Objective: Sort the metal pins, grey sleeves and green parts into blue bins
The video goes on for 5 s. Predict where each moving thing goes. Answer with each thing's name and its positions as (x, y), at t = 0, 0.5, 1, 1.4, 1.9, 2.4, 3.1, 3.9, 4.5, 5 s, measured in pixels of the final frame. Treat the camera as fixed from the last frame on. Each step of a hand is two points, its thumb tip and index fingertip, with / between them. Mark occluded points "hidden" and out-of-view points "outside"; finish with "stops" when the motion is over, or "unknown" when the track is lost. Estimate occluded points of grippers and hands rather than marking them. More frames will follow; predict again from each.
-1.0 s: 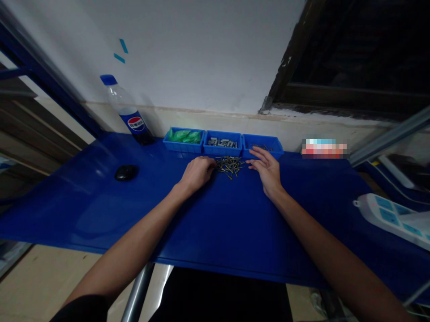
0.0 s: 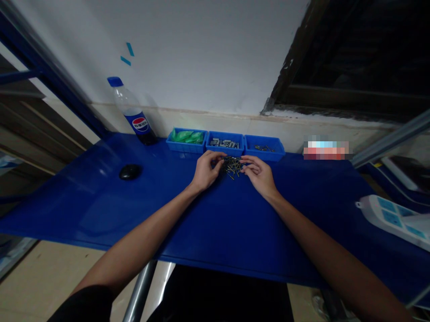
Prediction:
thin metal pin: (224, 157) (227, 159) (234, 165) hidden hidden hidden hidden hidden hidden hidden
thin metal pin: hidden hidden hidden hidden hidden hidden hidden hidden (229, 159) (238, 160)
left hand: (221, 161)/(226, 157) (227, 162)/(226, 162) (232, 168)/(230, 168) (222, 172)/(224, 167) (214, 166)/(221, 164) (232, 170)/(233, 165) (226, 170)/(229, 163) (215, 165)/(225, 157) (227, 166)/(227, 152) (228, 166)/(231, 156)
right hand: (243, 167)/(241, 158) (241, 167)/(240, 157) (238, 169)/(237, 165) (250, 160)/(253, 147) (248, 162)/(248, 153) (237, 170)/(236, 166) (252, 158)/(250, 152) (242, 159)/(240, 156) (236, 160)/(234, 157) (242, 158)/(239, 158)

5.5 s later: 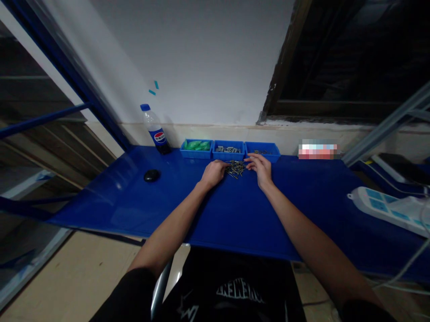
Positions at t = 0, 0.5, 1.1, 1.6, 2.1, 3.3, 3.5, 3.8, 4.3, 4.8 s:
left hand: (224, 168)/(230, 166) (223, 166)/(228, 162) (233, 168)/(235, 159) (231, 167)/(235, 160) (221, 169)/(232, 164) (232, 166)/(231, 160) (233, 166)/(232, 161) (233, 167)/(233, 162) (226, 170)/(230, 169) (225, 169)/(230, 164)
right hand: (251, 158)/(248, 156) (250, 158)/(247, 157) (235, 167)/(235, 165) (241, 161)/(242, 159) (249, 159)/(249, 152) (236, 166)/(236, 165) (235, 167)/(236, 164) (235, 168)/(236, 166) (251, 157)/(251, 150) (249, 159)/(248, 154)

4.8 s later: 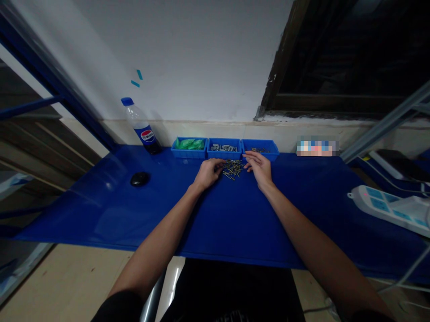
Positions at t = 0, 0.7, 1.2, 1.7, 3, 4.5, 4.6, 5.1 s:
left hand: (221, 169)/(226, 163) (230, 163)/(226, 162) (230, 164)/(228, 162) (219, 170)/(224, 167) (227, 161)/(226, 161) (219, 169)/(224, 166) (219, 168)/(224, 166) (220, 163)/(223, 158)
right hand: (246, 158)/(245, 153) (234, 164)/(234, 162) (236, 162)/(236, 161) (248, 156)/(248, 148) (240, 160)/(238, 156) (248, 158)/(247, 148) (248, 158)/(247, 149) (246, 159)/(244, 153)

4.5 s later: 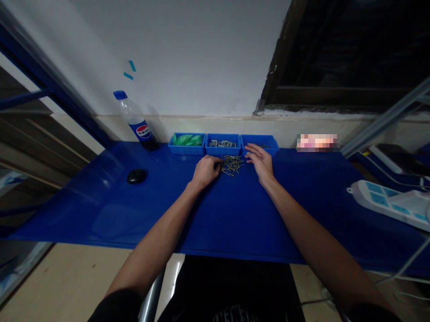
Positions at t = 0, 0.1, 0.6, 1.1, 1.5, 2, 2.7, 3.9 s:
thin metal pin: hidden hidden (221, 154) (231, 158) (231, 162) hidden hidden hidden
thin metal pin: hidden hidden hidden hidden hidden hidden (222, 160) (248, 148)
left hand: (218, 165)/(223, 162) (218, 165)/(223, 163) (219, 159)/(222, 154) (227, 162)/(229, 153) (229, 163)/(229, 154) (220, 169)/(225, 166) (221, 164)/(223, 160) (222, 167)/(228, 163)
right hand: (248, 154)/(247, 144) (248, 154)/(246, 144) (245, 155)/(244, 149) (237, 160)/(235, 157) (232, 164)/(233, 161) (247, 154)/(248, 144) (246, 156)/(244, 148) (250, 153)/(250, 142)

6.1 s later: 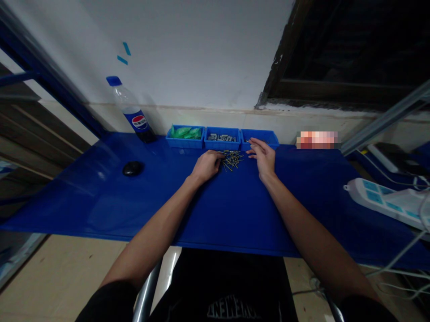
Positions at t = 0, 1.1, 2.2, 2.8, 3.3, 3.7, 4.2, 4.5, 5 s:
left hand: (219, 160)/(226, 159) (230, 157)/(228, 151) (218, 160)/(224, 159) (221, 155)/(224, 152) (227, 156)/(228, 151) (229, 158)/(228, 152) (223, 158)/(231, 154) (219, 160)/(228, 157) (219, 158)/(225, 158)
right hand: (252, 145)/(250, 138) (237, 154)/(235, 152) (248, 148)/(246, 139) (246, 149)/(244, 144) (236, 155)/(233, 152) (232, 159)/(231, 156) (249, 148)/(247, 139) (249, 149)/(248, 139) (247, 149)/(245, 142)

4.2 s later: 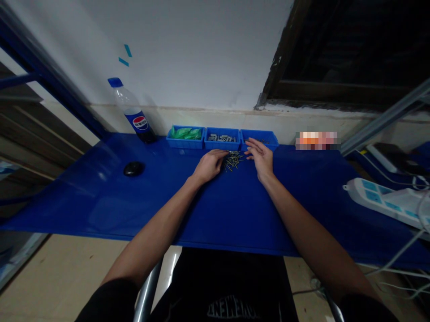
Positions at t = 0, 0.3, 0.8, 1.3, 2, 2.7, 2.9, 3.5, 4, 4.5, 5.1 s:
left hand: (222, 159)/(231, 154) (219, 160)/(228, 158) (219, 159)/(225, 158) (219, 159)/(226, 156) (226, 158)/(228, 150) (218, 161)/(223, 161) (218, 158)/(224, 158) (230, 158)/(228, 152) (226, 155)/(227, 155) (222, 162)/(228, 161) (223, 156)/(230, 154)
right hand: (248, 148)/(246, 139) (248, 149)/(247, 140) (247, 150)/(245, 143) (246, 149)/(244, 144) (233, 158)/(232, 155) (246, 151)/(247, 138) (246, 151)/(246, 140) (232, 157)/(232, 155) (233, 156)/(234, 153) (243, 150)/(244, 140) (240, 152)/(239, 146)

